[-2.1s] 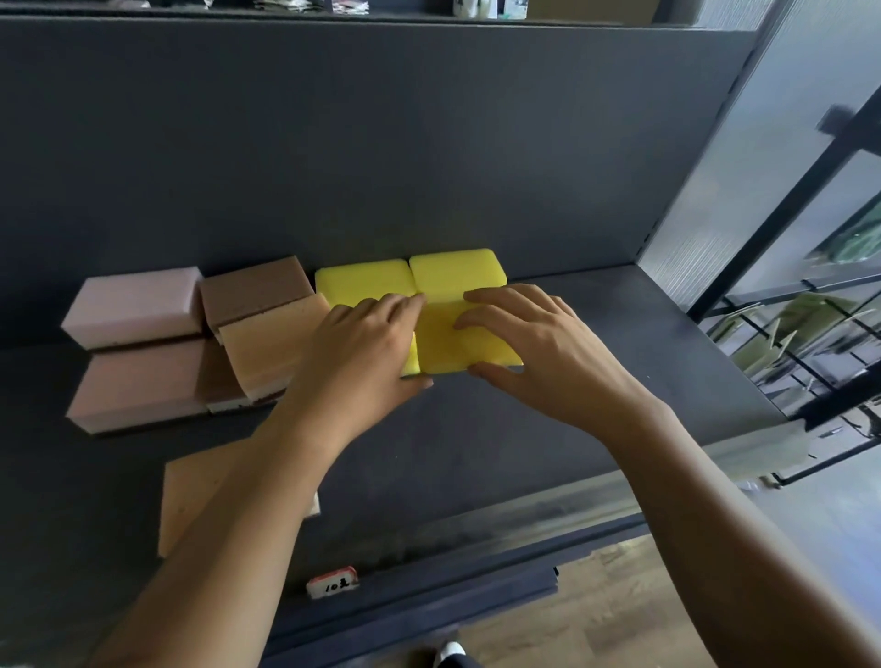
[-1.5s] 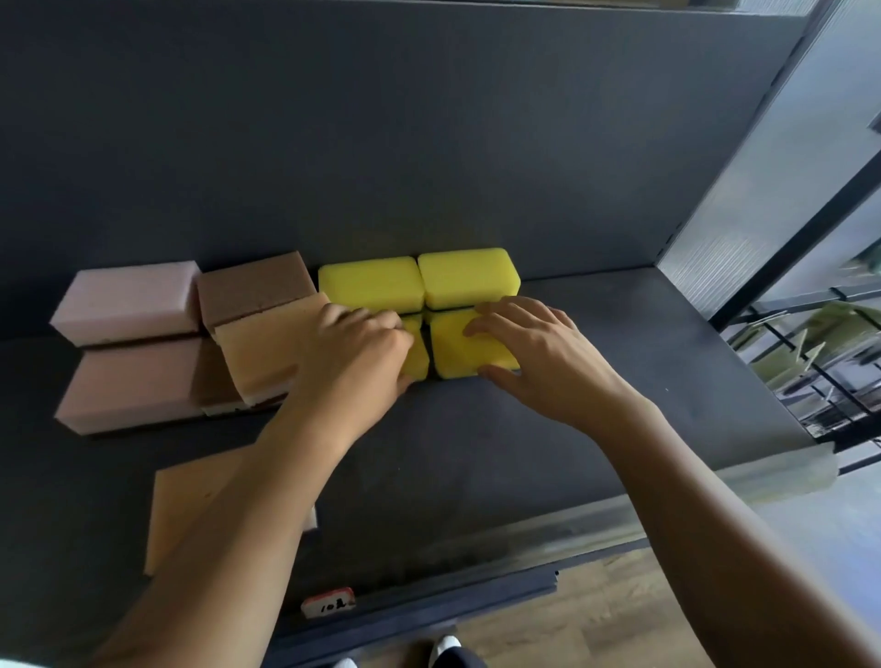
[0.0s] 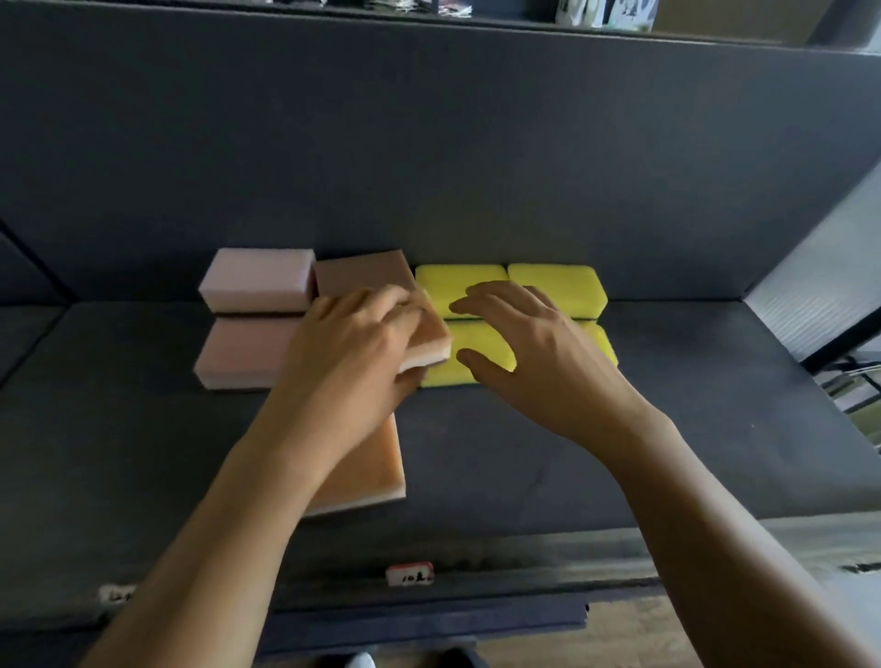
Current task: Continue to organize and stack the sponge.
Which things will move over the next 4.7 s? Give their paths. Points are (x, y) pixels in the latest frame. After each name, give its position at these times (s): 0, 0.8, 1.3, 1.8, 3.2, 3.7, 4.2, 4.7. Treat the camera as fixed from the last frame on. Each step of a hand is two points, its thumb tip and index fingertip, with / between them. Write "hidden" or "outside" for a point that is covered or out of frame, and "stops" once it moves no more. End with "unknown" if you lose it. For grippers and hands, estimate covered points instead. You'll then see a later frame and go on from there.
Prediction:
orange sponge: (402, 335) (383, 336) (372, 339) (355, 339) (354, 327) (356, 329) (359, 327) (363, 328)
left hand: (414, 369)/(415, 320) (332, 371)/(354, 330) (314, 377)/(320, 328) (300, 375)/(301, 312) (316, 372)/(300, 267) (310, 353)/(315, 278) (316, 363)/(326, 283) (347, 380)/(378, 301)
right hand: (461, 351)/(455, 302) (391, 375)/(378, 321) (360, 374)/(353, 310) (334, 377)/(318, 304) (340, 357)/(333, 281) (339, 363)/(354, 288) (368, 370)/(374, 278) (418, 383)/(421, 312)

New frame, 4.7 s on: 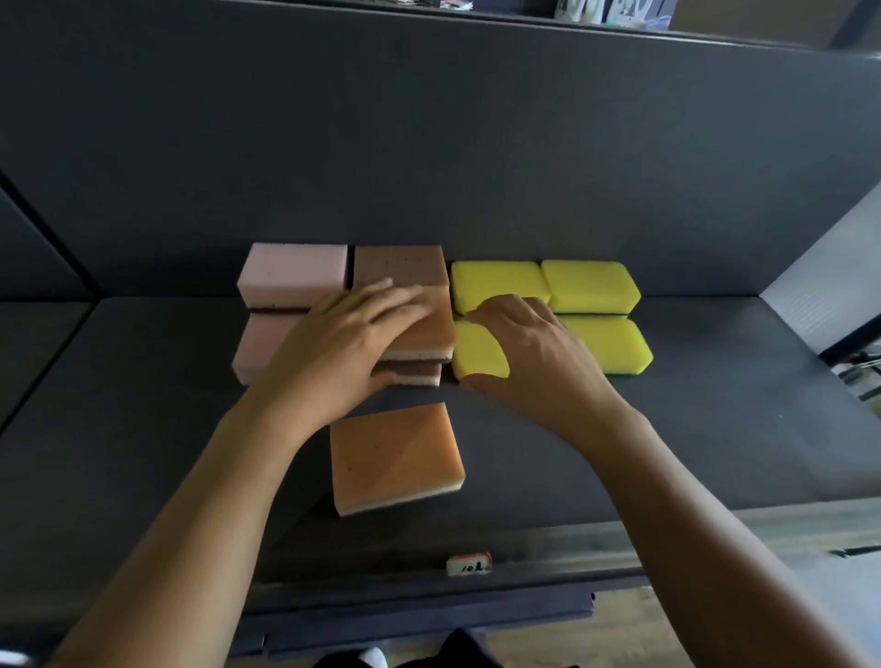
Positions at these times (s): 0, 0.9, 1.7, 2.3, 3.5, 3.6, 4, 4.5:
orange sponge: (406, 324) (412, 323) (396, 322) (391, 325) (384, 322) (389, 323) (400, 320) (412, 323)
left hand: (395, 375)/(428, 297) (378, 358)/(391, 303) (319, 375)/(325, 313) (308, 376)/(324, 327) (325, 323)/(336, 285) (337, 333)/(352, 283) (370, 348)/(373, 292) (382, 351)/(397, 301)
right hand: (465, 378)/(466, 308) (445, 364)/(436, 300) (422, 363)/(413, 303) (376, 368)/(365, 305) (360, 382)/(359, 272) (377, 385)/(369, 276) (405, 355)/(395, 289) (420, 362)/(418, 309)

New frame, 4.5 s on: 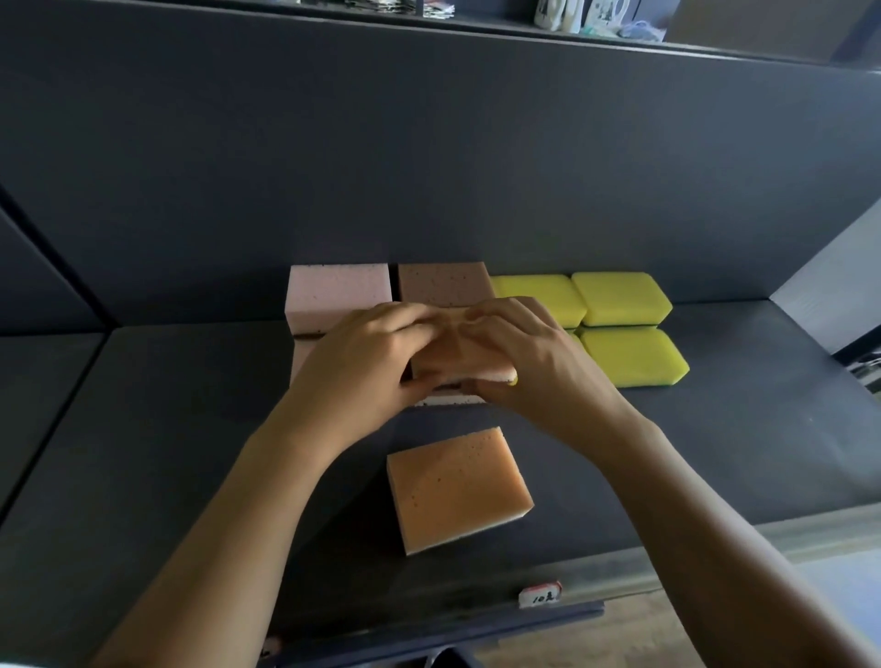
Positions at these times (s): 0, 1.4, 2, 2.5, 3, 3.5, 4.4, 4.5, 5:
orange sponge: (457, 489) (457, 489) (457, 489) (457, 489) (431, 479) (348, 447) (337, 367) (338, 362) (342, 353)
left hand: (435, 377)/(447, 324) (411, 371)/(424, 314) (406, 383)/(419, 329) (451, 511)/(431, 430) (422, 553)/(420, 429) (338, 520)/(333, 400) (331, 410)/(338, 326) (333, 406)/(339, 322) (348, 393)/(354, 338)
right hand: (470, 385)/(465, 331) (449, 393)/(439, 304) (439, 392)/(431, 313) (487, 485)/(477, 412) (462, 534)/(453, 419) (369, 496)/(362, 390) (442, 389)/(423, 326) (444, 385)/(423, 327) (442, 381)/(423, 328)

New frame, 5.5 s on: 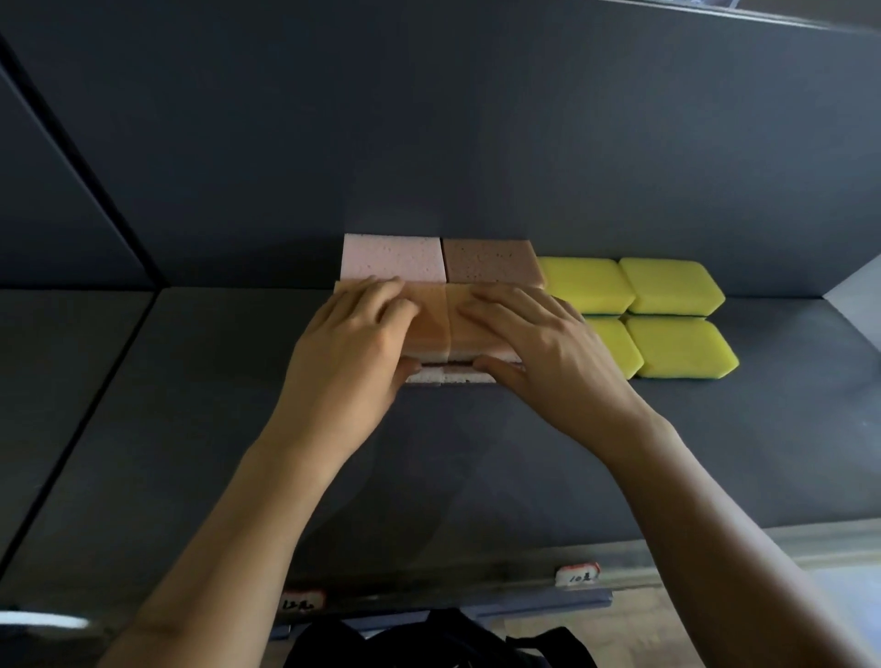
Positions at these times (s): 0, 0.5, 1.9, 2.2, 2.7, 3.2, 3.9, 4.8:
brown sponge: hidden hidden outside outside outside outside outside (215, 486)
yellow sponge: hidden hidden outside outside outside outside outside (331, 445)
left hand: (399, 374)/(404, 314) (401, 363)/(422, 300) outside outside outside outside outside (175, 580)/(174, 436)
right hand: (483, 361)/(471, 306) (480, 358)/(471, 307) outside outside outside outside outside (322, 529)/(362, 454)

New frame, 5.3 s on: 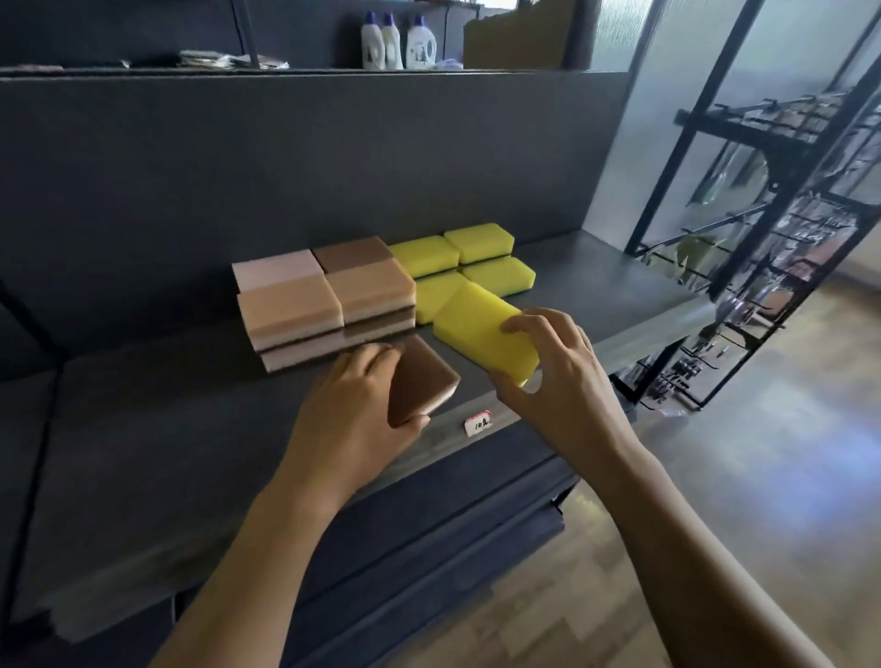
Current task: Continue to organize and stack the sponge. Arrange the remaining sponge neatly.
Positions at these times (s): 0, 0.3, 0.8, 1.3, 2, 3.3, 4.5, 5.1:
brown sponge: (414, 380) (428, 369) (428, 376) (428, 376) (428, 376) (428, 376) (419, 371) (374, 386)
yellow sponge: (486, 333) (487, 324) (479, 310) (488, 283) (470, 270) (440, 278) stops
left hand: (429, 411)/(402, 342) (440, 392)/(423, 330) (458, 344)/(437, 292) (487, 314)/(458, 265) (438, 304)/(410, 250) (405, 316)/(390, 268) (430, 394)/(392, 347) (384, 404)/(350, 349)
right hand: (494, 377)/(505, 327) (496, 367)/(504, 320) (493, 349)/(493, 304) (506, 312)/(489, 267) (479, 291)/(462, 265) (441, 305)/(423, 275) (451, 361)/(422, 322) (401, 399)/(368, 350)

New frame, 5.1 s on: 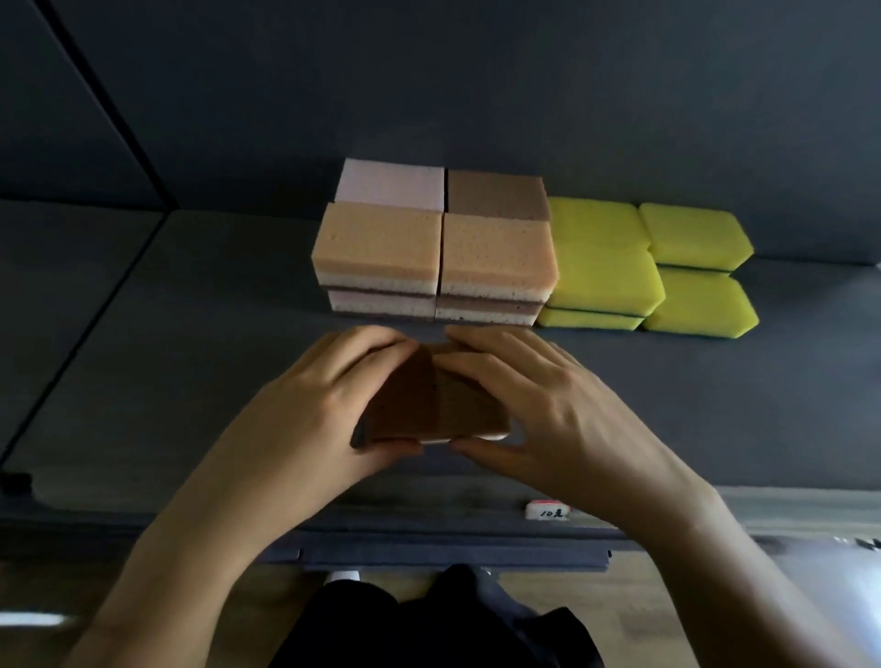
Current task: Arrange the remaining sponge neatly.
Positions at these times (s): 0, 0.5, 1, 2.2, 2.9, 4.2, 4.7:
brown sponge: (435, 395) (350, 392) (312, 367) (272, 235) (303, 221) (285, 222) (285, 222)
left hand: (422, 449)/(418, 345) (302, 438)/(325, 335) (279, 420)/(289, 310) (265, 253)/(270, 188) (288, 229)/(309, 186) outside outside
right hand: (453, 441)/(443, 353) (352, 435)/(354, 355) (308, 402)/(308, 326) (355, 190)/(352, 175) (355, 192)/(349, 177) outside outside

